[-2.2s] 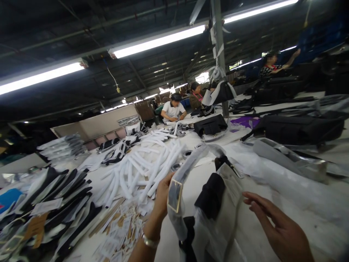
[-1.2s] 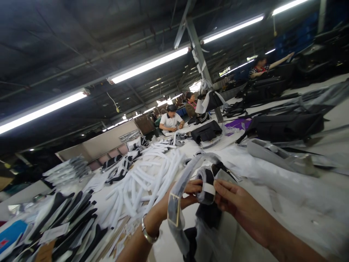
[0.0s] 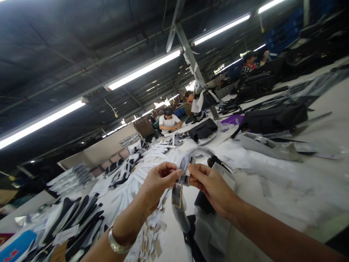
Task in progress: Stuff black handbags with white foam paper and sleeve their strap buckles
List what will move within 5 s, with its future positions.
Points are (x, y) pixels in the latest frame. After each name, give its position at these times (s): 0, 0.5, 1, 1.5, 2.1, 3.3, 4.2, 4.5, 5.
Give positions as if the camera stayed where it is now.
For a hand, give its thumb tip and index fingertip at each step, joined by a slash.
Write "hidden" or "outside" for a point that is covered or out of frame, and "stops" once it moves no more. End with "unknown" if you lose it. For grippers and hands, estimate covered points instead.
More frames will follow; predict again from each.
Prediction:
black handbag wrapped in white foam paper: (207, 218) (210, 214) (197, 205) (183, 204) (177, 204) (176, 208) (182, 219) (181, 220) (190, 231)
coiled strap in clear plastic: (185, 172) (184, 170) (171, 163) (170, 174) (169, 172) (168, 173) (171, 176) (166, 175) (176, 179)
brown and white paper strip: hidden hidden hidden (214, 162) (213, 162) (218, 166) (180, 182) (179, 184) (181, 186)
left hand: (185, 171)/(177, 171) (185, 170)/(183, 172) (166, 163)/(165, 169) (163, 173)/(166, 175) (162, 173)/(166, 176) (161, 174)/(165, 179) (170, 177)/(172, 179) (169, 177)/(169, 178) (174, 185)/(165, 175)
right hand: (188, 165)/(190, 174) (187, 163)/(188, 170) (229, 167)/(228, 170) (219, 165)/(220, 162) (218, 162)/(219, 159) (229, 169)/(232, 171) (174, 182)/(174, 184) (171, 172)/(171, 179) (172, 177)/(178, 187)

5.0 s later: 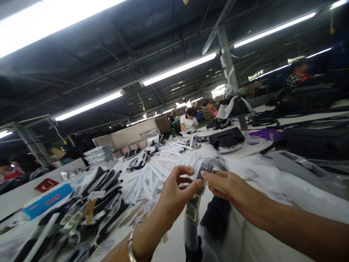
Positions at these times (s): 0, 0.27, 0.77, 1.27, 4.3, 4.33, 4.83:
black handbag wrapped in white foam paper: (210, 226) (211, 230) (211, 234) (211, 236) (220, 215) (219, 216) (217, 233)
coiled strap in clear plastic: (203, 175) (204, 176) (205, 178) (207, 178) (208, 173) (207, 172) (217, 174)
left hand: (202, 179)/(190, 169) (203, 178)/(179, 159) (204, 183)/(201, 182) (205, 185)/(203, 182) (209, 181)/(201, 175) (209, 181)/(202, 175) (216, 190)/(210, 181)
right hand: (201, 171)/(203, 183) (204, 173)/(203, 185) (218, 192)/(209, 185) (206, 183)/(209, 196) unknown

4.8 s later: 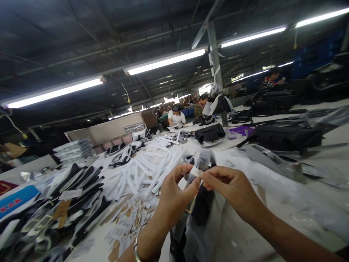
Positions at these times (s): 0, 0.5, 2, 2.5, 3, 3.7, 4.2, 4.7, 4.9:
coiled strap in clear plastic: (201, 164) (201, 166) hidden hidden (181, 160) hidden hidden hidden hidden
brown and white hang tags on string: hidden hidden (116, 251) (119, 253) (111, 196) (162, 209) (181, 220) (183, 212) (192, 204)
left hand: (199, 178)/(194, 171) (200, 179)/(195, 171) (149, 216)/(152, 213) (119, 236)/(116, 239) (109, 181)/(113, 177) (155, 171)/(163, 182) (167, 168)/(173, 176) (168, 168)/(177, 176) (181, 167)/(193, 174)

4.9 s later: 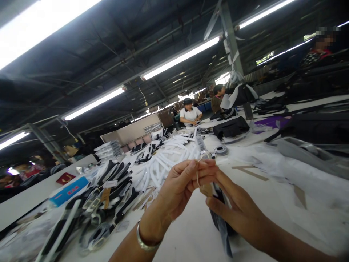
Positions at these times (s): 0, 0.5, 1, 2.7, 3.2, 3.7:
black handbag wrapped in white foam paper: (221, 215) (221, 215) (214, 196) (195, 169) (194, 170) (204, 184)
brown and white hang tags on string: (207, 189) (254, 204) (222, 185) (199, 180) (194, 187) (212, 189)
left hand: (197, 160)/(209, 167) (201, 174)/(209, 181) (214, 181)/(214, 178) (215, 192)/(211, 176) (217, 187)/(212, 172) (212, 194)/(208, 188)
right hand: (204, 194)/(201, 164) (233, 181)/(240, 195) (214, 171)/(214, 178) unknown

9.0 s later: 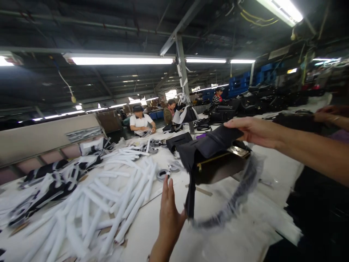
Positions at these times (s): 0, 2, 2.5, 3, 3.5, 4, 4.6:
black handbag with gold clasp: (214, 156) (183, 250) (181, 254) (185, 257) (186, 254) stops
left hand: (184, 205)/(170, 183) (143, 254)/(148, 254) outside outside/(181, 257) outside outside outside
right hand: (225, 125)/(223, 129) (221, 218)/(201, 192) (218, 237)/(210, 212) outside/(187, 240) (218, 257)/(196, 261) outside/(193, 259) outside

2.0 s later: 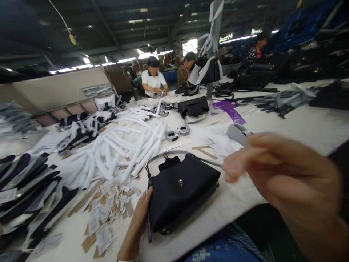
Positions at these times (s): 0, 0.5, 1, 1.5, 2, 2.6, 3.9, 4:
left hand: (151, 185)/(155, 186) (143, 201)/(145, 191) (178, 235)/(181, 194) (173, 229)/(187, 210) (189, 232)/(190, 210) (188, 230)/(190, 210) (181, 228)/(191, 209) (181, 227)/(191, 209)
right hand: (240, 177)/(217, 149) (216, 188)/(213, 170) (208, 211)/(188, 185) (211, 199)/(193, 197) (181, 197)/(190, 196) (182, 196)/(188, 198) (186, 188)/(180, 189) (187, 189)/(181, 189)

